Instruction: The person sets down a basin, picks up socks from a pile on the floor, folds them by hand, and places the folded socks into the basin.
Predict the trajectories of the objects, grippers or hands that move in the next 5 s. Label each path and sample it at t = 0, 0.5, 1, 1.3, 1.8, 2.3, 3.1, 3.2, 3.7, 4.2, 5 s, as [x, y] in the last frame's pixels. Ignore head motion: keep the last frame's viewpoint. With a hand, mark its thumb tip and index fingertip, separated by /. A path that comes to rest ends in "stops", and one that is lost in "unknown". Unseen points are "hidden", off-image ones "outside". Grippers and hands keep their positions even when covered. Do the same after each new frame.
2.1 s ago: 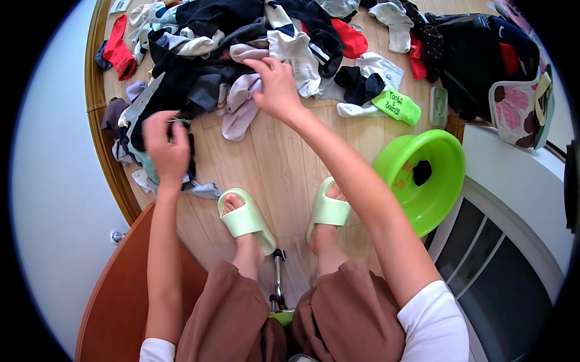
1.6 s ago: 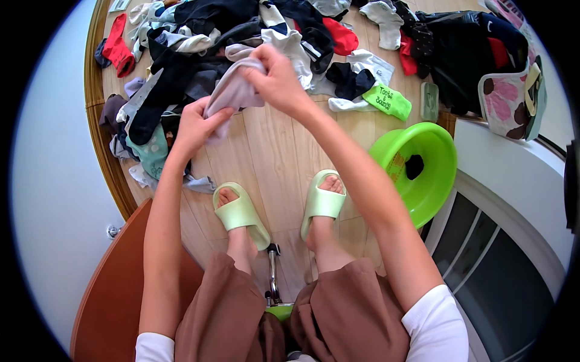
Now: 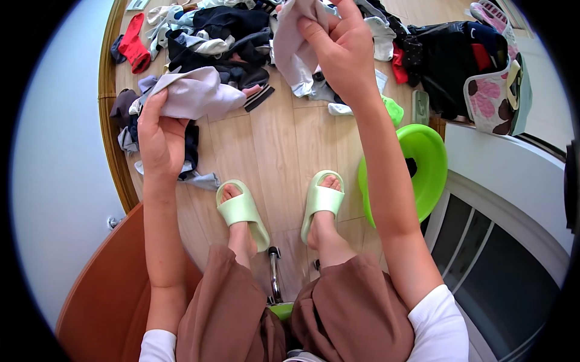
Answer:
pale lilac sock: [196, 94] [191, 129] [199, 160] [207, 165] [201, 159] [210, 164] [235, 160] [235, 160] [229, 167] [236, 167] [266, 207]
pale lilac sock: [295, 42] [261, 144] [256, 169] [245, 176] [292, 175] [311, 171] [250, 188] [250, 187] [254, 186] [248, 196] [247, 207]
left hand: [157, 93]/[168, 79] [154, 122]/[168, 109] [163, 164]/[173, 152] [174, 170]/[183, 156] [162, 167]/[168, 152] [178, 168]/[184, 152] [215, 174]/[233, 165] [213, 173]/[232, 163] [238, 183]/[241, 167] [233, 179]/[239, 173] [235, 190]/[243, 184]
right hand: [297, 18]/outside [229, 131]/[236, 125] [243, 181]/[246, 170] [238, 179]/[239, 172] [287, 181]/[286, 160] [306, 166]/[300, 150] [253, 180]/[249, 171] [254, 179]/[250, 169] [254, 170]/[249, 160] [258, 183]/[248, 173] [248, 188]/[246, 184]

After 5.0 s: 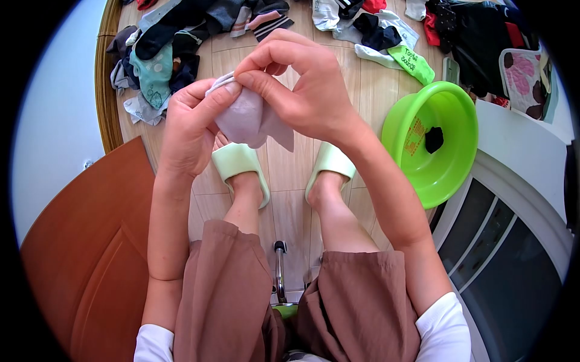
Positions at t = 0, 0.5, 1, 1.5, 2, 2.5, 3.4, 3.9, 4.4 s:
pale lilac sock: [270, 122] [260, 98] [227, 64] [222, 81] [269, 80] [259, 70] [289, 77] [278, 65] [282, 62]
pale lilac sock: [241, 114] [237, 108] [209, 91] [209, 113] [273, 105] [268, 100] [257, 99] [245, 85] [241, 91]
left hand: [227, 86]/[241, 84] [214, 81]/[226, 77] [156, 87]/[169, 65] [153, 124]/[170, 81] [241, 86]/[259, 70] [257, 85]/[260, 67] [255, 118]/[258, 75] [239, 97]/[240, 81] [250, 101]/[246, 88]
right hand: [247, 78]/[245, 72] [311, 56]/[317, 57] [298, 96]/[292, 64] [270, 119]/[268, 105] [276, 72]/[277, 65] [287, 78]/[299, 43] [300, 72]/[276, 60] [270, 97]/[270, 82] [282, 93]/[281, 93]

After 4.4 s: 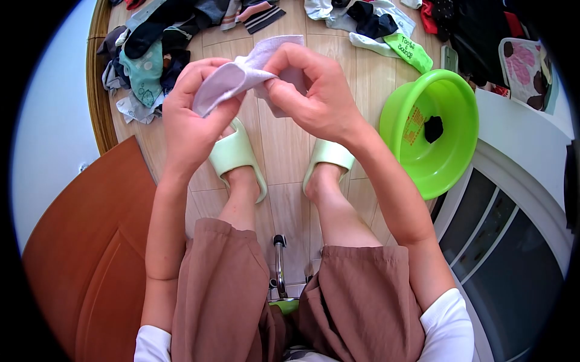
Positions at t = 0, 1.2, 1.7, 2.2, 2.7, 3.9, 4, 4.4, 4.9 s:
pale lilac sock: [270, 51] [236, 76] [242, 70] [243, 72] [250, 70] [253, 58] [255, 57] [253, 52] [256, 68]
pale lilac sock: [228, 83] [236, 108] [233, 109] [241, 109] [242, 111] [251, 90] [252, 81] [259, 76] [260, 80]
left hand: [238, 93]/[233, 80] [226, 113]/[233, 87] [219, 114]/[226, 86] [227, 118]/[238, 86] [228, 114]/[233, 84] [233, 100]/[234, 78] [232, 99]/[230, 79] [225, 96]/[220, 80] [249, 105]/[245, 56]
right hand: [272, 83]/[270, 83] [255, 82]/[249, 65] [304, 54]/[307, 49] [269, 77]/[267, 68] [289, 64]/[292, 58] [269, 79]/[275, 73] [272, 74]/[278, 71] [281, 61]/[283, 54] [275, 24]/[278, 21]

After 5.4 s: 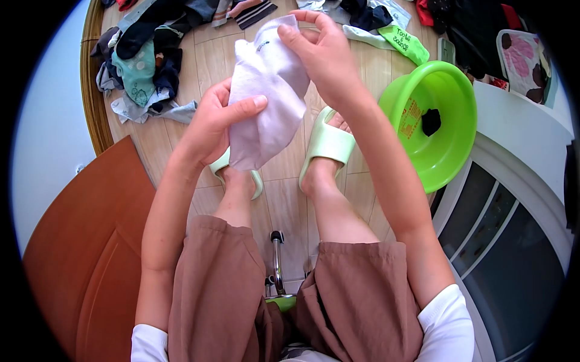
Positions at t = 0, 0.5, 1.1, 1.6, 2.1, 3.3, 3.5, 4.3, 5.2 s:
pale lilac sock: [265, 91] [231, 92] [231, 79] [231, 86] [251, 94] [231, 95] [231, 92] [229, 86] [259, 109]
pale lilac sock: [266, 98] [233, 99] [233, 88] [234, 93] [252, 99] [233, 99] [232, 95] [231, 90] [259, 112]
left hand: [261, 99]/[267, 81] [233, 90]/[239, 72] [211, 93]/[227, 77] [226, 98]/[230, 74] [227, 90]/[241, 82] [223, 78]/[242, 78] [236, 89]/[247, 84] [227, 83]/[238, 79] [255, 84]/[272, 97]
right hand: [280, 29]/[291, 20] [262, 111]/[245, 106] [241, 111]/[237, 91] [239, 103]/[256, 67] [259, 97]/[248, 77] [238, 111]/[233, 78] [242, 99]/[238, 79] [239, 99]/[247, 82] [272, 55]/[262, 66]

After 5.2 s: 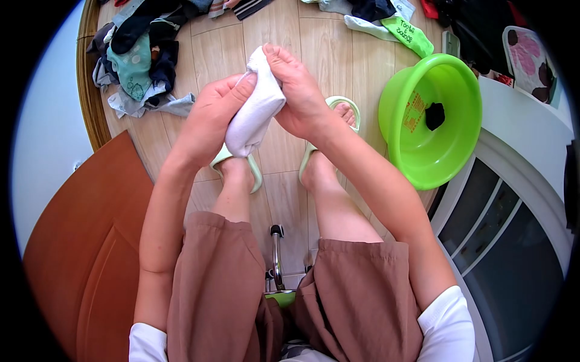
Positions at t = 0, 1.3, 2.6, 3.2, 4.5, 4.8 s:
pale lilac sock: [256, 101] [266, 101] [431, 107] [418, 117] stops
pale lilac sock: [256, 104] [266, 104] [431, 107] [418, 117] stops
black sock: [371, 7] [371, 7] [371, 7] outside [280, 30] [270, 64]
left hand: [251, 74]/[270, 88] [231, 91]/[233, 82] [270, 43]/[285, 54] [293, 1]/[301, 8] [282, 23]/[277, 17] [276, 62]/[278, 47]
right hand: [269, 44]/[258, 56] [260, 87]/[250, 82] [470, 104]/[474, 101] outside outside [315, 9]/[320, 27]

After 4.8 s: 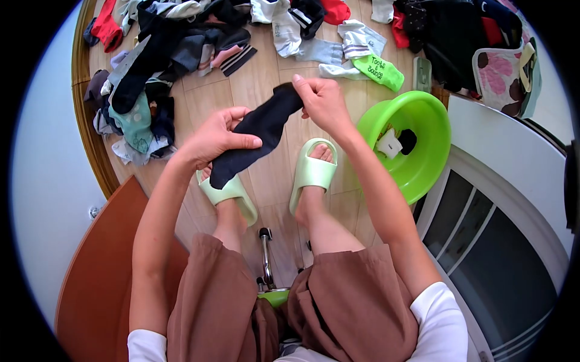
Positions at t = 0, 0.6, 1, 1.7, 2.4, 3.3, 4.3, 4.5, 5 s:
black sock: [256, 132] [254, 181] [247, 185] [248, 139] stops
bunch of black and grey socks: [165, 54] [165, 54] [165, 54] [165, 54] [165, 54] [163, 56] [137, 67] [119, 63] [119, 63]
left hand: [261, 144]/[262, 123] [258, 199]/[262, 170] [258, 194]/[262, 175] [215, 146]/[214, 143] [153, 136]/[153, 122] [127, 78]/[128, 66] [119, 54]/[118, 42] [153, 36]/[154, 9] outside
right hand: [289, 83]/[294, 97] [270, 146]/[269, 140] [269, 163]/[259, 154] [282, 126]/[280, 123] [286, 95]/[279, 75] [286, 80]/[274, 53] [284, 77]/[273, 55] [285, 78]/[274, 52] [281, 75]/[272, 54]

